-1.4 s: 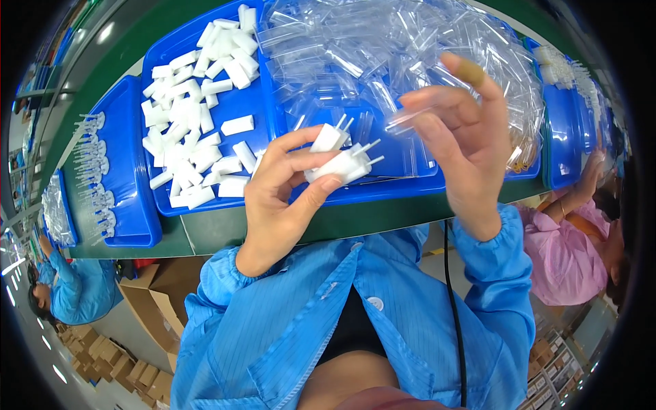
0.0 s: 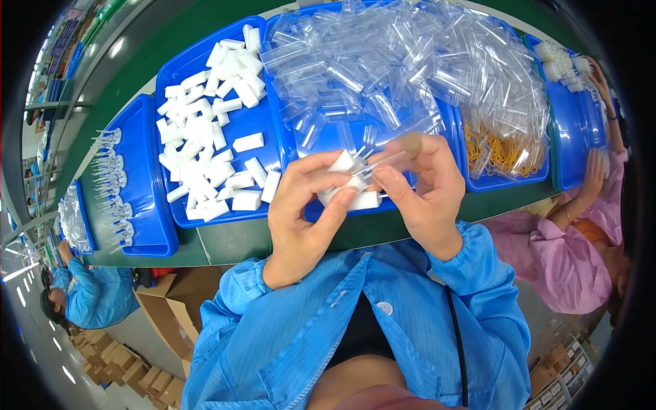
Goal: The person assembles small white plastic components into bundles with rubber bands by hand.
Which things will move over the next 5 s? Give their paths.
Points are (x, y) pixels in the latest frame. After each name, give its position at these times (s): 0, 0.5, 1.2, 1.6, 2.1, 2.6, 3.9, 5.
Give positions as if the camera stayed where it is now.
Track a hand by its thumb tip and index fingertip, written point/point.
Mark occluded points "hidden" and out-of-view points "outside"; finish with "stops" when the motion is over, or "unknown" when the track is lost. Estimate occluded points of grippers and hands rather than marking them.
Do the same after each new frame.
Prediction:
bunch of white plug adapters: (351, 182) (350, 177) (358, 179) (362, 182) (364, 190) (370, 184) (372, 175) (379, 182)
clear plastic sleeve: hidden hidden hidden hidden hidden hidden (426, 128) (440, 140)
left hand: (350, 194)/(347, 178) (352, 191)/(346, 169) (337, 207)/(345, 175) (349, 214)/(341, 181) (346, 215)/(331, 179) (358, 212)/(354, 179) (363, 195)/(361, 173) (368, 196)/(368, 175)
right hand: (376, 173)/(390, 144) (379, 171)/(389, 146) (392, 156)/(397, 131) (386, 183)/(397, 145) (378, 206)/(387, 168) (386, 207)/(387, 168) (431, 138)/(426, 102) (425, 140)/(441, 138)

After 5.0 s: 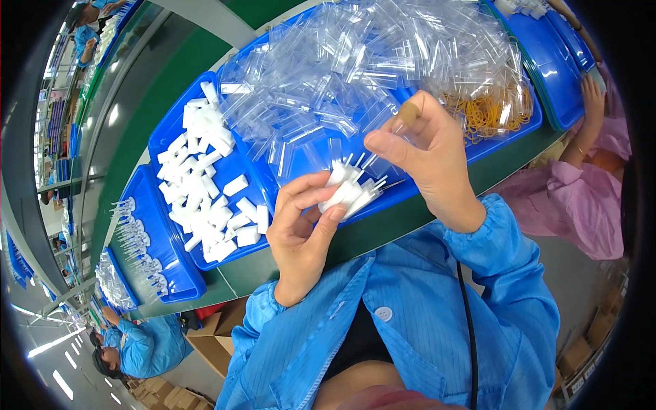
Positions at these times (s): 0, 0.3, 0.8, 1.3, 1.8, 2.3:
clear plastic sleeve: (387, 131) (371, 148) (372, 157) (371, 172) (377, 176) (368, 173)
right hand: (367, 140)/(393, 128) (351, 151)/(378, 134) (359, 169)/(375, 152) (353, 175)/(368, 159) (357, 182)/(372, 167) (351, 177)/(364, 164)

